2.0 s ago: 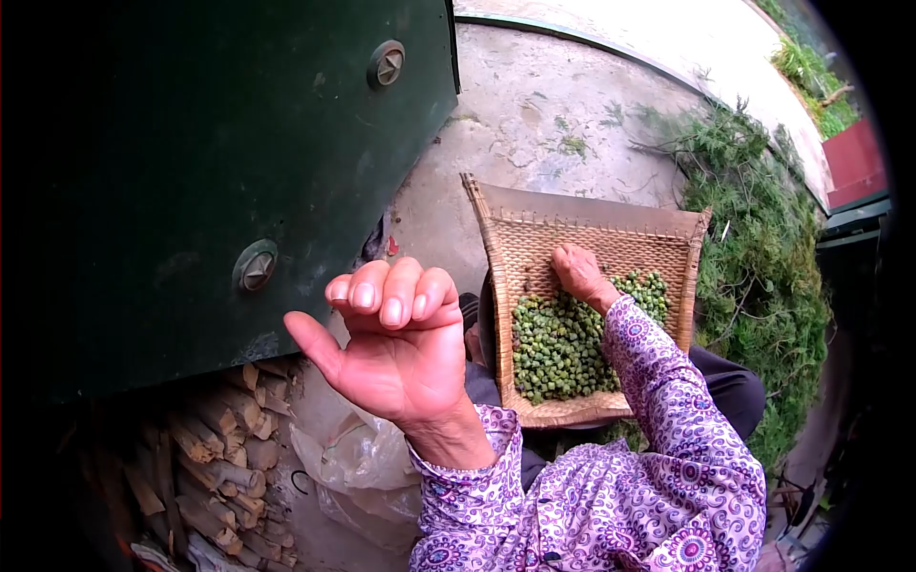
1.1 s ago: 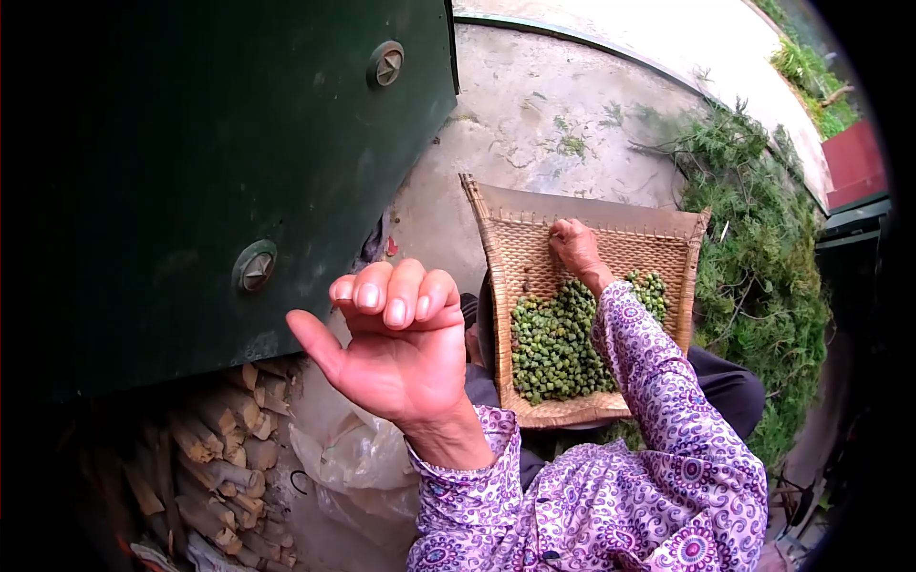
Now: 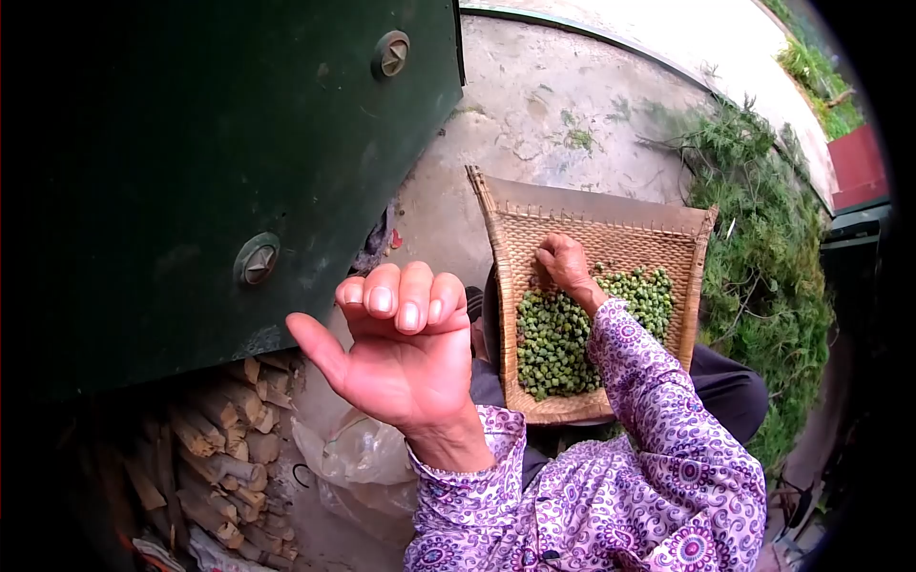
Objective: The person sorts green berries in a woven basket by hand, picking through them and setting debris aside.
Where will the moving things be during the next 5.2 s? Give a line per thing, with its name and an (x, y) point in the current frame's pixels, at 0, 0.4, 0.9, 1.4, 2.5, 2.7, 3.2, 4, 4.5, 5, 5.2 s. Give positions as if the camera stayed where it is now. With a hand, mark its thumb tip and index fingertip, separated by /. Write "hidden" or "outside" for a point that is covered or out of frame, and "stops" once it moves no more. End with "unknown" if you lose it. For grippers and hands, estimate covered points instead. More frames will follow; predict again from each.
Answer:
woven winnowing basket: (595, 303) (595, 303) (595, 303) (595, 303) (595, 303) (595, 303) (595, 303) (603, 310) (594, 298) (625, 333) (637, 336)
pile of green berries: (580, 336) (580, 336) (580, 336) (580, 336) (580, 336) (580, 336) (580, 336) (612, 344) (601, 333) (633, 366) (643, 370)
right hand: (540, 252)/(545, 252) (542, 251)/(546, 251) (533, 249)/(535, 248) (534, 262)/(533, 260) (599, 221)/(598, 223) (592, 213)/(592, 214) (648, 244)/(650, 241) (688, 319)/(701, 304) (669, 315)/(677, 303) (702, 365)/(710, 357) (708, 373)/(714, 365)

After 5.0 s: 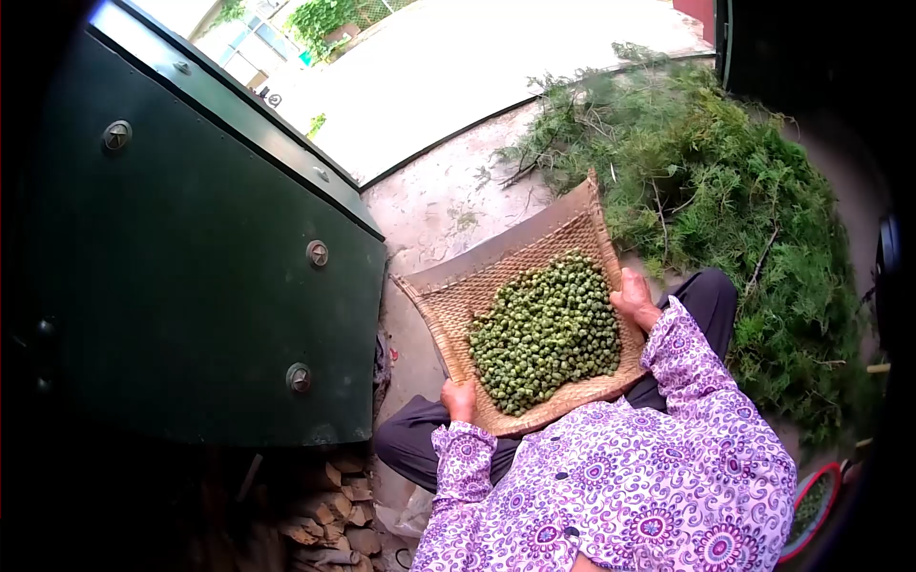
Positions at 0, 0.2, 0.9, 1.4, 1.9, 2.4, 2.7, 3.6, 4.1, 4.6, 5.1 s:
woven winnowing basket: (525, 313) (531, 308) (520, 281) (533, 288) (536, 293) (543, 307) (524, 273) (529, 292) (526, 303) (512, 306) (507, 304)
pile of green berries: (544, 332) (547, 328) (538, 292) (545, 295) (551, 302) (560, 314) (541, 275) (545, 296) (543, 305) (531, 318) (527, 314)
left hand: (468, 380)/(462, 380) (469, 378)/(463, 376) (465, 371)/(458, 370) (472, 369)/(465, 363) (475, 370)/(467, 365) (483, 378)/(474, 374) (466, 359)/(458, 357) (469, 371)/(462, 369) (469, 368)/(462, 366) (458, 362)/(451, 365) (435, 331)/(416, 329)
right hand: (614, 289)/(621, 278) (623, 290)/(629, 280) (629, 277)/(635, 265) (639, 279)/(644, 269) (638, 283)/(646, 274) (640, 288)/(648, 281) (629, 260)/(636, 252) (631, 271)/(637, 263) (622, 275)/(629, 267) (589, 275)/(596, 267) (586, 274)/(593, 266)

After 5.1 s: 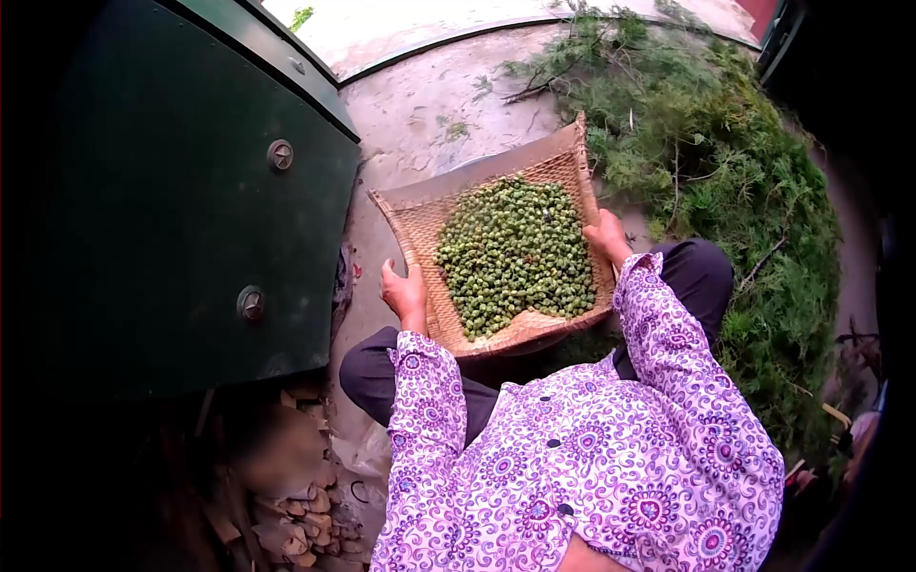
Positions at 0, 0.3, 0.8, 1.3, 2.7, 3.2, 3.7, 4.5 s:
pile of green berries: (512, 255) (515, 254) (504, 261) (504, 261) (470, 246) (447, 238) (408, 234) (408, 234)
left hand: (412, 266)/(390, 261) (358, 215)/(336, 202) (297, 198)/(303, 189) (265, 214)/(275, 203) stops
right hand: (587, 227)/(596, 220) (584, 220)/(596, 203) (494, 199)/(495, 186) (465, 184)/(462, 178) (453, 235)/(460, 216) (469, 298)/(472, 281) (462, 223)/(458, 210) (481, 122)/(491, 118)

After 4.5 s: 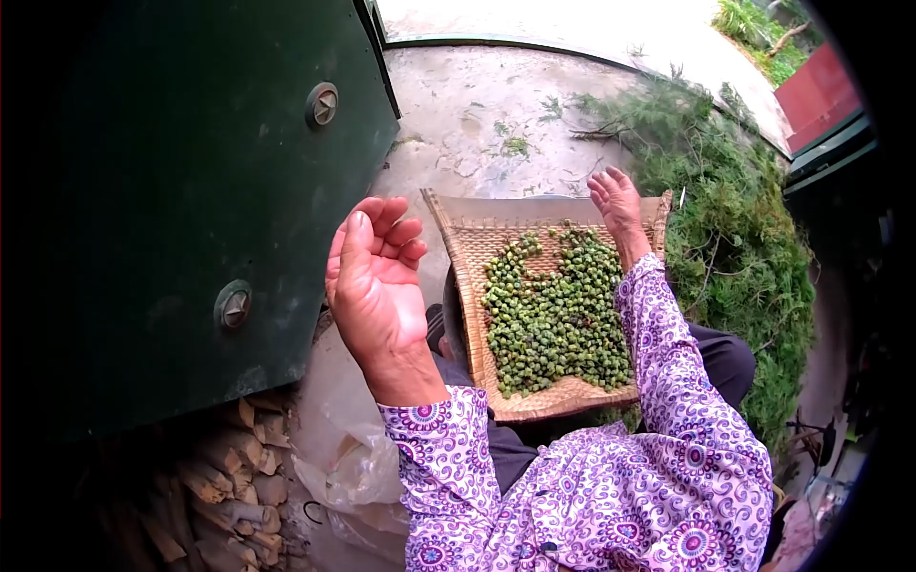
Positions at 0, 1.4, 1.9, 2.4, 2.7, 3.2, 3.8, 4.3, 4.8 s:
right hand: (603, 171)/(605, 167) (569, 178)/(572, 176) (541, 225)/(544, 221) (548, 190)/(552, 185) (536, 221)/(536, 220) (526, 223)/(533, 207) (534, 339)/(534, 319) (534, 254)/(539, 249) (543, 246)/(548, 246)

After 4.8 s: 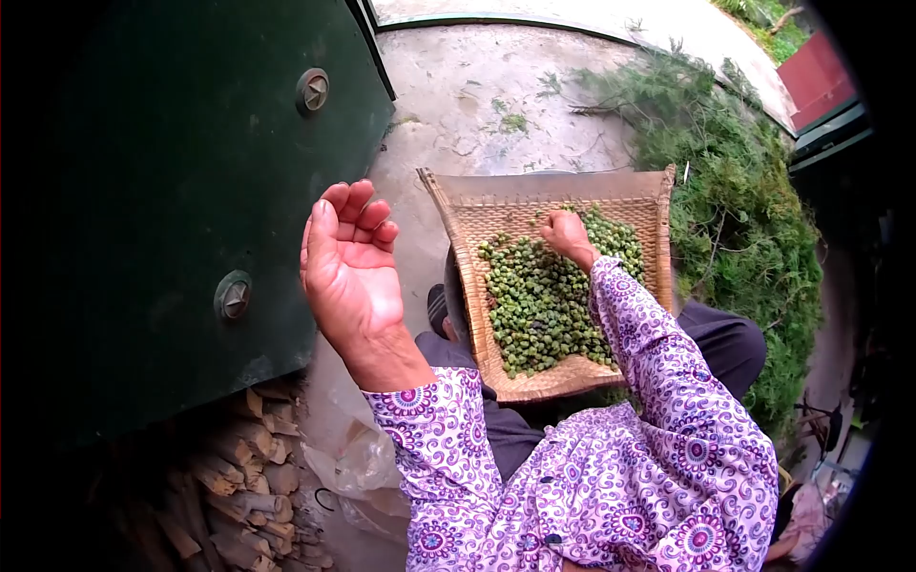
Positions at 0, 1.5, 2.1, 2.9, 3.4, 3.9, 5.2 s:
right hand: (545, 223)/(549, 222) (526, 342)/(526, 309) (568, 276)/(575, 273) (589, 268)/(587, 274) (566, 275)/(572, 273) (581, 251)/(585, 257) (621, 250)/(621, 247)

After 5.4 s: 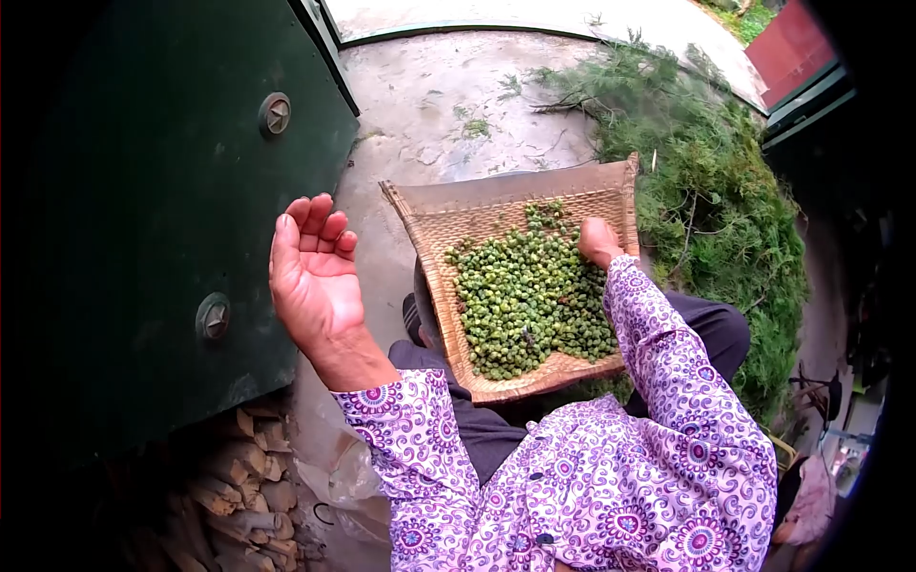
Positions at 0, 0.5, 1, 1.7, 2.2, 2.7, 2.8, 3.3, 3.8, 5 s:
pile of green berries: (531, 292) (531, 292) (531, 292) (531, 292) (531, 292) (531, 292) (531, 292) (525, 280) (519, 277) (512, 278)
left hand: (280, 220)/(300, 201) (283, 218)/(303, 201) (288, 216)/(311, 199) (439, 188)/(447, 184) (574, 293)/(568, 287) (560, 361)/(549, 354) (573, 362)/(562, 353) (627, 326)/(632, 309) (620, 319)/(612, 298) (586, 264)/(572, 238)
right hand: (584, 238)/(588, 236) (582, 243)/(586, 240) (583, 241)/(581, 241) (594, 258)/(592, 258) (649, 292)/(648, 291) (757, 274)/(751, 274) (765, 254)/(757, 253) (758, 233)/(749, 231) (768, 227)/(759, 221) (768, 227)/(758, 224)

